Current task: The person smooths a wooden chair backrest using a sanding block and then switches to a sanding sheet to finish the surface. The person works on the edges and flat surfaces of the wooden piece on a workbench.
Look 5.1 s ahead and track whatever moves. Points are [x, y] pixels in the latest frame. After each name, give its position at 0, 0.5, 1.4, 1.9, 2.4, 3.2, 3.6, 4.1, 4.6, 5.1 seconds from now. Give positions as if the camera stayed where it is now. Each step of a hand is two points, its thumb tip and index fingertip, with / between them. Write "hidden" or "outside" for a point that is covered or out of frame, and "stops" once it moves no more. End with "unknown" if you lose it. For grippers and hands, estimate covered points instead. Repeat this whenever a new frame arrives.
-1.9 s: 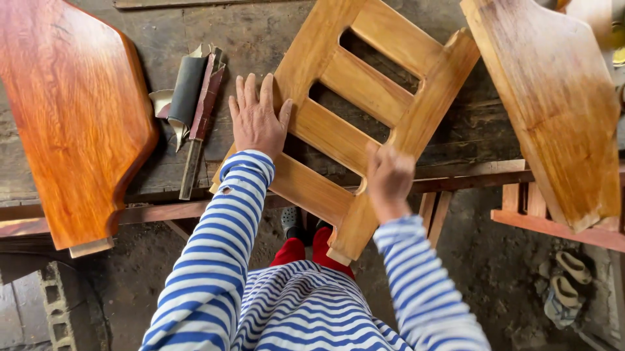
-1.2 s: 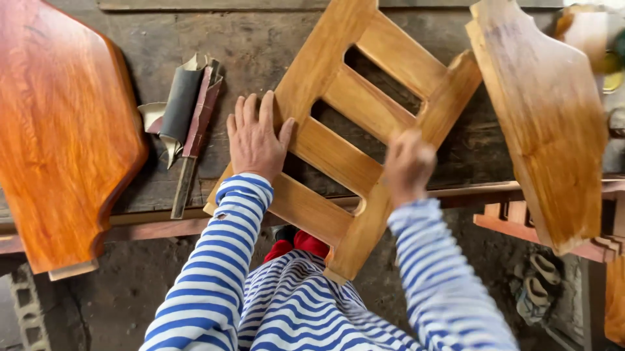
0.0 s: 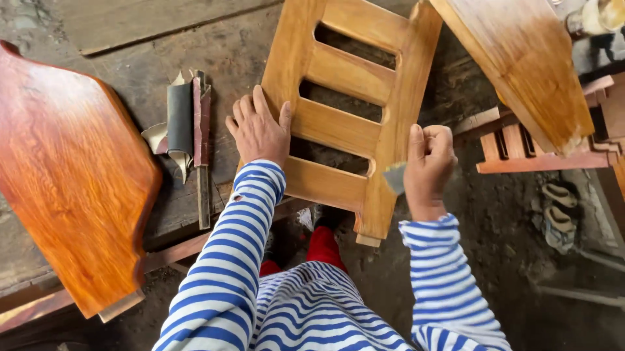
slatted wooden chair backrest: [344, 98] [344, 103] [345, 95] [342, 99] [343, 105] [338, 100] [340, 106] [339, 98] [339, 105] [326, 85]
small folded gray sandpaper sheet: [395, 177] [383, 183] [365, 203] [362, 203] [383, 127] hidden hidden hidden [351, 235] [370, 176]
left hand: [288, 106]/[257, 90] [288, 108]/[256, 90] [288, 110]/[255, 91] [308, 119]/[273, 86] [302, 114]/[273, 88] [291, 108]/[272, 87] [292, 111]/[270, 88] [290, 108]/[270, 86] [291, 108]/[272, 88] [278, 99]/[257, 81]
right hand: [412, 130]/[419, 144] [396, 145]/[402, 156] [371, 172]/[379, 177] [376, 169]/[380, 167] [401, 86]/[401, 84] [414, 56]/[407, 58] [373, 189]/[366, 189] [416, 47]/[407, 47] [369, 203]/[361, 206] [379, 125]/[373, 128]

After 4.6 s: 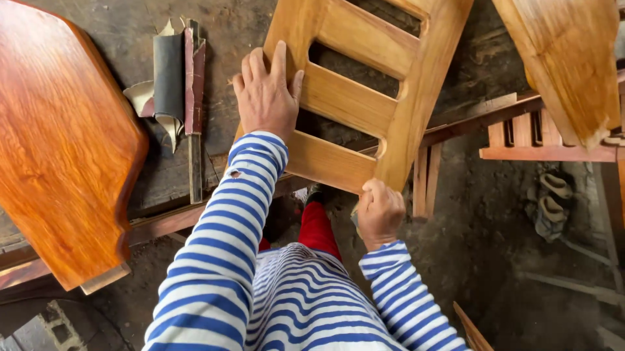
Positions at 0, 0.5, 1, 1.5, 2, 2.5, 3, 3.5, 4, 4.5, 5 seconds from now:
slatted wooden chair backrest: [355, 71] [342, 46] [342, 43] [338, 40] [340, 45] [339, 39] [339, 36] [336, 41] [333, 32] [335, 41] [339, 32]
small folded gray sandpaper sheet: [355, 216] [381, 154] [387, 123] [396, 87] [394, 99] [390, 124] [408, 32] [370, 181] [401, 19] [377, 186] [409, 15]
left hand: [299, 72]/[279, 45] [285, 59]/[262, 36] [284, 60]/[260, 36] [284, 60]/[258, 36] [284, 60]/[260, 35] [282, 61]/[257, 36] [283, 58]/[258, 33] [284, 61]/[258, 38] [283, 59]/[257, 36] [284, 61]/[256, 39] [288, 62]/[257, 41]
right hand: [377, 184]/[368, 186] [395, 98]/[389, 101] [405, 80]/[398, 85] [415, 37]/[405, 40] [415, 56]/[408, 59] [407, 78]/[399, 78] outside [386, 129]/[376, 131] outside [398, 142]/[389, 142] outside

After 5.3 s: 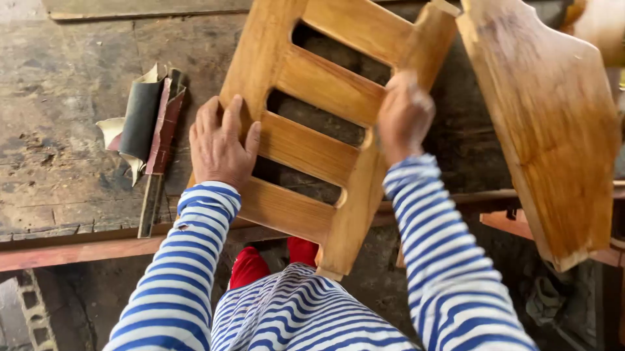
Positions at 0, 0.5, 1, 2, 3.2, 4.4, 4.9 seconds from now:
slatted wooden chair backrest: [319, 115] [316, 129] [310, 133] [310, 133] [310, 133] [307, 92] [308, 94]
small folded gray sandpaper sheet: [378, 137] [322, 311] [350, 324] [295, 278] [289, 257] [246, 205] [236, 170]
left hand: [260, 126]/[238, 101] [286, 175]/[265, 139] [336, 299]/[344, 270] [281, 278]/[279, 276] [273, 251]/[277, 245] [245, 167]/[236, 158] [221, 142]/[227, 135]
right hand: [396, 87]/[392, 90] [346, 267]/[342, 267] [373, 278]/[378, 281] [308, 287]/[310, 279] [274, 279]/[279, 273] [296, 256]/[299, 248] [289, 259]/[294, 244]

